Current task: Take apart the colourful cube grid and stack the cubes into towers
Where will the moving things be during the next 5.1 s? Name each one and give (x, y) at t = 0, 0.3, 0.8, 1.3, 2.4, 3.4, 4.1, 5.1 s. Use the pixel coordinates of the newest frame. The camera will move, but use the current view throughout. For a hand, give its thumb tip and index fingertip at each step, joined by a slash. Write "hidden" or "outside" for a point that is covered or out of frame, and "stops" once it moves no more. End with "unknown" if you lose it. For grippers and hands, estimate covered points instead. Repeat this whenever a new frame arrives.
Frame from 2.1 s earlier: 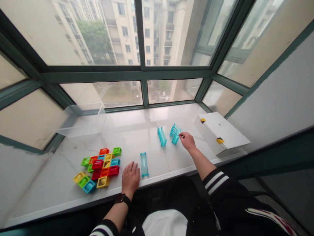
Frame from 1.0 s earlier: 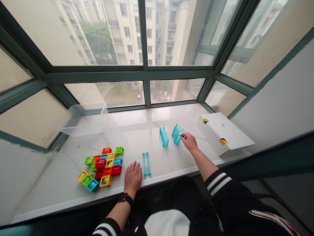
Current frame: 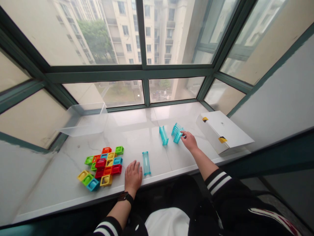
translucent teal straight track: (146, 163) (146, 163) (146, 163) (146, 163) (146, 163) (175, 151) (197, 144) (184, 132)
translucent teal straight track: (182, 130) (182, 131) (182, 131) (182, 132) (186, 135) stops
right hand: (182, 137)/(180, 133) (183, 139)/(182, 132) (183, 137)/(182, 131) (182, 138)/(180, 132) (174, 150)/(172, 147) (184, 158)/(182, 158) (204, 152)/(200, 152) (185, 135)/(186, 135)

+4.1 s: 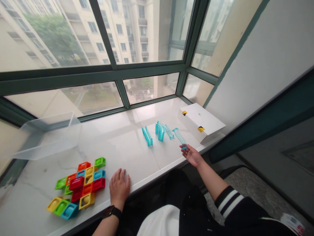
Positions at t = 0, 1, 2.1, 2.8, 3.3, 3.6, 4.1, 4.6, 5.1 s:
translucent teal straight track: (180, 138) (168, 129) (167, 129) (167, 128) (177, 141) (162, 157) (162, 157) (167, 149) (171, 150)
right hand: (187, 145)/(184, 145) (169, 132)/(170, 131) (169, 134)/(170, 133) (168, 131)/(169, 130) (180, 147)/(179, 141) (173, 156)/(165, 152) (162, 161)/(158, 154) (168, 164)/(166, 156) (179, 160)/(173, 157)

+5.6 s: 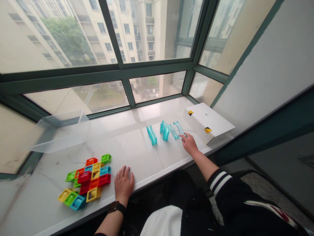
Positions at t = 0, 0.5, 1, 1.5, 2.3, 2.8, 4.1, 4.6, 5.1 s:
translucent teal straight track: (180, 130) (172, 129) stops
colourful cube grid: (87, 181) (87, 181) (87, 181) (87, 181) (87, 181) (87, 181) (88, 182) (88, 181) (109, 172)
yellow cube: (93, 195) (93, 195) (93, 195) (93, 195) (93, 195) (93, 195) (98, 192) (101, 193) (121, 185)
red cube: (84, 178) (84, 178) (84, 178) (84, 178) (84, 178) (84, 178) (83, 182) (84, 181) (106, 171)
blue cube: (105, 171) (105, 171) (105, 171) (105, 171) (105, 171) (105, 171) (104, 172) (105, 172) (123, 166)
left hand: (130, 174)/(129, 168) (130, 173)/(129, 168) (130, 173)/(129, 168) (130, 174)/(130, 168) (130, 174)/(129, 168) (130, 174)/(130, 168) (95, 177)/(75, 173) (97, 176)/(81, 174) (118, 168)/(103, 164)
right hand: (183, 140)/(179, 136) (175, 136)/(172, 133) (177, 137)/(173, 133) (177, 139)/(175, 133) (176, 139)/(180, 132) (177, 146)/(178, 139) (170, 154)/(170, 149) stops

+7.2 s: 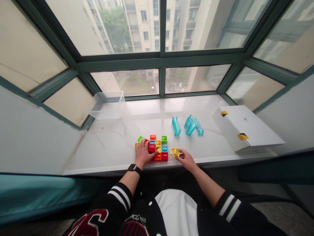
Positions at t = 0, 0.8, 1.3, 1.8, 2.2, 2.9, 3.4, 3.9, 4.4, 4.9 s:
yellow cube: (175, 153) (176, 150) (172, 151) (178, 152) (181, 144) (180, 141) stops
red cube: (152, 147) (152, 147) (152, 147) (152, 147) (152, 147) (152, 147) (152, 147) (147, 148) (143, 145) (162, 152)
left hand: (156, 151)/(149, 142) (151, 151)/(144, 140) (167, 159)/(165, 146) (174, 158)/(173, 150) (164, 154)/(165, 147) (140, 151)/(140, 149) (141, 151)/(139, 147) (145, 152)/(148, 144) (143, 149)/(141, 145) (161, 155)/(159, 149)
right hand: (175, 157)/(176, 151) (177, 153)/(176, 148) (173, 157)/(173, 150) (175, 158)/(176, 148) (178, 148)/(181, 140) (178, 145)/(181, 138) (179, 147)/(184, 138) (169, 160)/(164, 153) (164, 161)/(159, 154) (164, 157)/(162, 148)

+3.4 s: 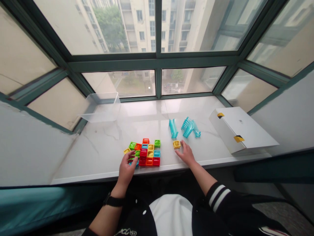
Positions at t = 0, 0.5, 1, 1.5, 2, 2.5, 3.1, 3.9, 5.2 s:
red cube: (143, 154) (143, 154) (139, 152) (159, 160) (165, 162) (170, 159) (193, 145) (189, 144) (188, 144)
left hand: (137, 157)/(134, 152) (142, 157)/(144, 148) (139, 154)/(136, 149) (157, 161)/(156, 154) (166, 167)/(159, 158) (167, 168)/(164, 157) (147, 160)/(144, 153) (147, 160)/(144, 156) (149, 162)/(146, 156)
right hand: (176, 150)/(181, 140) (166, 165)/(161, 157) (161, 165)/(156, 159) (160, 163)/(158, 153) (165, 165)/(163, 152) (169, 165)/(169, 149) (190, 148)/(193, 141) (186, 147)/(189, 140) (172, 161)/(170, 157)

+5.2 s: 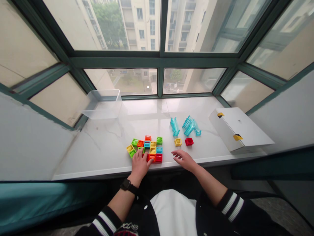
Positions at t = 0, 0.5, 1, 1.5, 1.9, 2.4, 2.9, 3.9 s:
blue cube: (159, 150) (159, 150) (159, 150) (167, 146) (170, 151) (165, 158) (164, 156) (177, 149)
left hand: (151, 159)/(148, 153) (151, 159)/(148, 154) (159, 156)/(154, 144) (159, 156)/(154, 144) (165, 159)/(161, 144) (166, 164)/(163, 154) (168, 160)/(163, 148) (172, 151)/(171, 146)
right hand: (175, 158)/(172, 154) (162, 156)/(161, 149) (160, 154)/(160, 149) (169, 147)/(172, 147) (170, 154)/(171, 148) (166, 161)/(165, 153) (166, 162)/(163, 152) (174, 154)/(176, 142)

